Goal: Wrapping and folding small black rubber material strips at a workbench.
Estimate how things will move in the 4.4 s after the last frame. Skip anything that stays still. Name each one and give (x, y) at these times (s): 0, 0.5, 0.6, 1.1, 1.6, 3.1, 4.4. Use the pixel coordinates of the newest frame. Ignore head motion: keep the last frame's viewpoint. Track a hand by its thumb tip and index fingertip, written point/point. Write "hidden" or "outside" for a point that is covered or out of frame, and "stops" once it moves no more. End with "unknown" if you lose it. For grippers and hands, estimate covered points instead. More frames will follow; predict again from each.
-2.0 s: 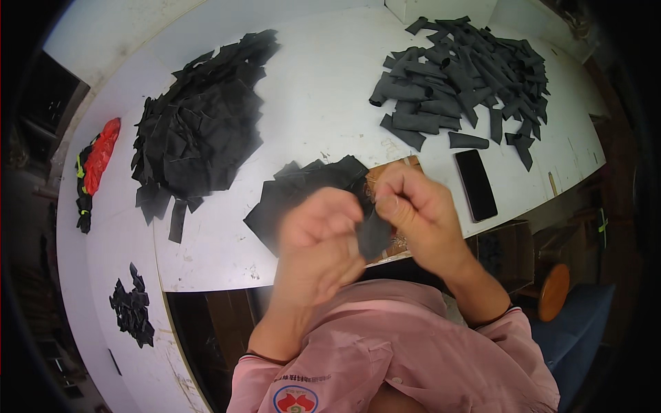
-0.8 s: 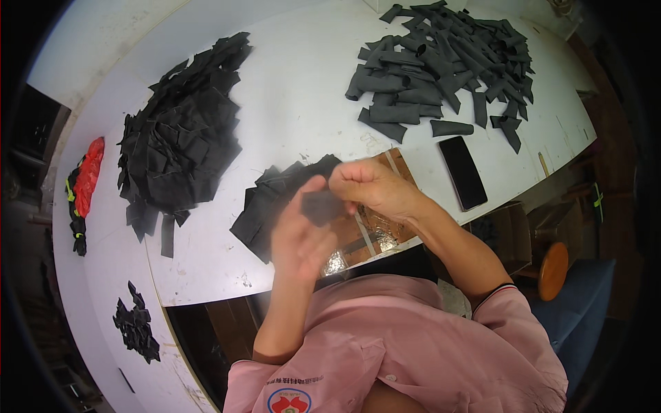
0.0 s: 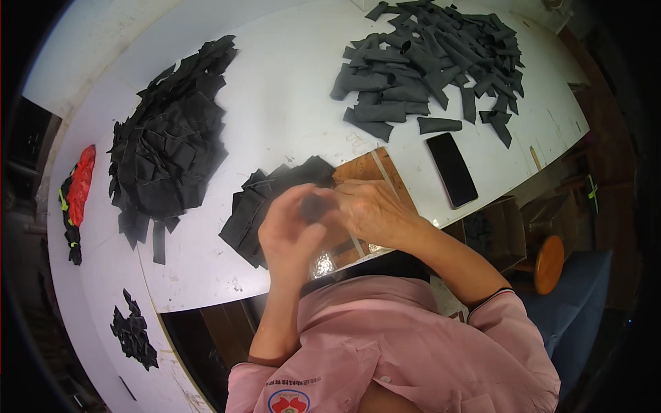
black fabric sleeve: (315, 208) (334, 195) (329, 197) (330, 199) (304, 209) hidden hidden
left hand: (312, 213)/(309, 197) (348, 207)/(340, 195) (344, 207)/(336, 194) (335, 204)/(332, 193) (263, 211)/(272, 201) (311, 412)/outside outside
right hand: (322, 217)/(338, 208) (325, 219)/(325, 203) (324, 221)/(326, 206) (323, 223)/(330, 215) (315, 225)/(341, 220) (379, 188)/(358, 186) (355, 251)/(354, 257)

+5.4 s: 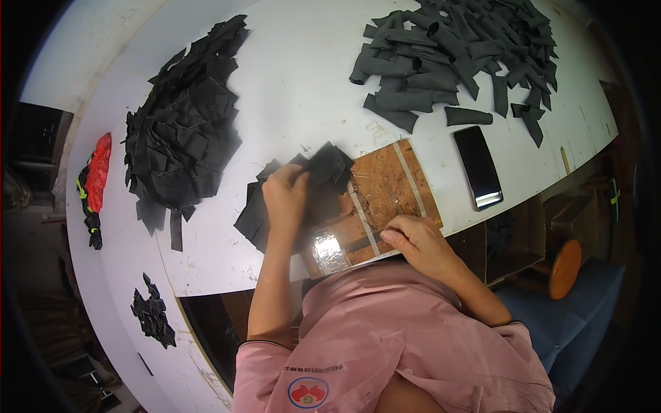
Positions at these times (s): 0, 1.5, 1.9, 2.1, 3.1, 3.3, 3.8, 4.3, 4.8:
black fabric sleeve: (299, 173) (362, 238) (364, 240) (364, 240) (332, 235) (341, 248) (347, 249) (345, 261) (316, 226)
left hand: (304, 176)/(296, 171) (342, 244)/(346, 246) (344, 243)/(345, 244) (349, 249)/(348, 246) (339, 248)/(335, 246) (335, 257)/(328, 245) (335, 261)/(331, 238) (342, 259)/(338, 248) (287, 226)/(304, 204)
right hand: (386, 234)/(392, 235) (382, 243)/(380, 233) (385, 238)/(384, 233) (386, 237)/(385, 233) (358, 249)/(358, 243) (353, 249)/(353, 244) (350, 246)/(354, 254) (350, 256)/(357, 251) (330, 206)/(344, 217)

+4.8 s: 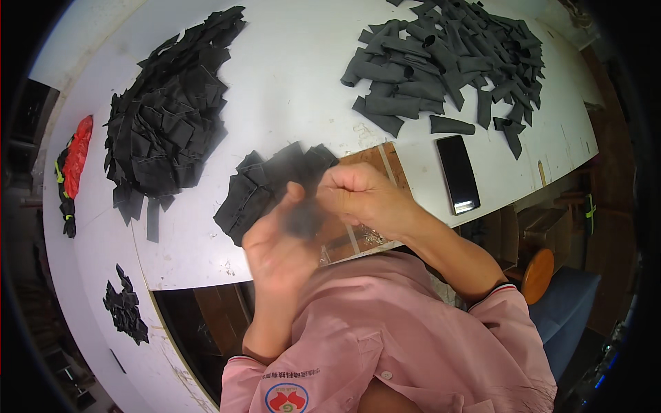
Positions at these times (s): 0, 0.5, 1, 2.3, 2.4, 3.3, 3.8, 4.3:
black fabric sleeve: (303, 220) (324, 228) (288, 232) (298, 227) (385, 64) stops
left hand: (275, 218)/(293, 197) (315, 228)/(314, 204) (294, 231)/(293, 221) (273, 217)/(272, 206) (287, 217)/(280, 198) (320, 238)/(317, 236) (310, 230)/(301, 226) (302, 234)/(299, 219)
right hand: (319, 200)/(331, 212) (322, 206)/(329, 217) (325, 232)/(331, 212) (318, 227)/(332, 206) (342, 140)/(333, 164) (325, 243)/(336, 229) (336, 229)/(335, 223) (328, 235)/(329, 239)

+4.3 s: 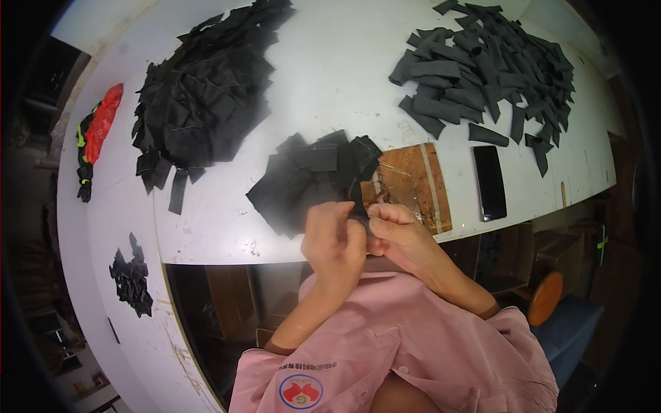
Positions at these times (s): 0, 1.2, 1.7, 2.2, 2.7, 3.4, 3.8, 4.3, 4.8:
black fabric sleeve: (360, 217) (373, 225) (362, 229) (344, 178) (381, 208) (366, 193) (346, 204) (346, 196) (370, 198)
left hand: (344, 219)/(345, 203) (360, 226)/(359, 212) (328, 206)/(350, 187) (322, 166)/(342, 148) (375, 211)/(360, 178) (366, 201)/(347, 167) (343, 211)/(340, 209) (338, 211)/(336, 210) (396, 205)/(390, 189)
right hand: (371, 221)/(371, 226) (381, 225)/(392, 217) (380, 199)/(396, 207) (362, 175)/(370, 186) (371, 184)/(376, 196) (374, 179)/(380, 190) (374, 208)/(391, 199) (366, 211)/(383, 201) (378, 207)/(387, 196)

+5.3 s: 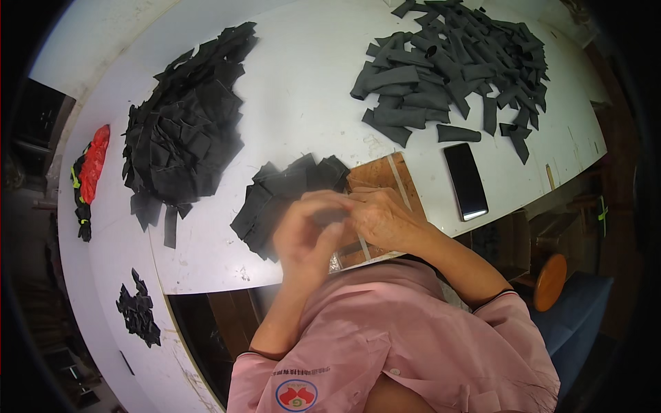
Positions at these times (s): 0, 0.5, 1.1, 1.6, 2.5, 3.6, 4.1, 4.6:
black fabric sleeve: (328, 217) (327, 221) (325, 222) (315, 225) (318, 225) (445, 84) stops
black fabric sleeve: hidden hidden hidden hidden hidden hidden (313, 206) (327, 251)
left hand: (343, 224)/(335, 211) (339, 223)/(339, 208) (333, 223)/(330, 208) (298, 235)/(293, 219) (303, 234)/(297, 222) (323, 211)/(312, 192) (303, 209)/(302, 208) (323, 255)/(320, 254)
right hand: (344, 224)/(345, 214) (348, 229)/(350, 216) (348, 225)/(352, 217) (339, 230)/(353, 222) (341, 229)/(353, 219) (376, 166)/(363, 185) (369, 243)/(370, 246) (334, 264)/(337, 252)

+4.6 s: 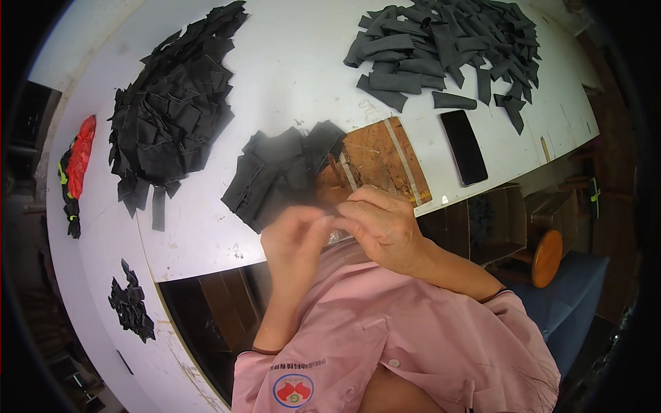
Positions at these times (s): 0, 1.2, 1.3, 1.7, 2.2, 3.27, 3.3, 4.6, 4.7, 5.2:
black fabric sleeve: (328, 212) (337, 193) (339, 191) (357, 220) (342, 199) (312, 176) (313, 172) (321, 174) (327, 174) (336, 171)
left hand: (324, 218)/(321, 217) (343, 214)/(332, 196) (338, 205)/(329, 191) (351, 245)/(346, 213) (334, 208)/(319, 194) (283, 168)/(312, 133) (292, 161)/(317, 127) (312, 185)/(308, 170) (327, 180)/(321, 160) (349, 172)/(342, 153)
right hand: (338, 225)/(341, 211) (358, 206)/(356, 201) (357, 207)/(354, 208) (360, 212)/(365, 223) (354, 204)/(361, 203) (340, 154)/(346, 164) (337, 150)/(341, 162) (333, 189)/(352, 177) stops

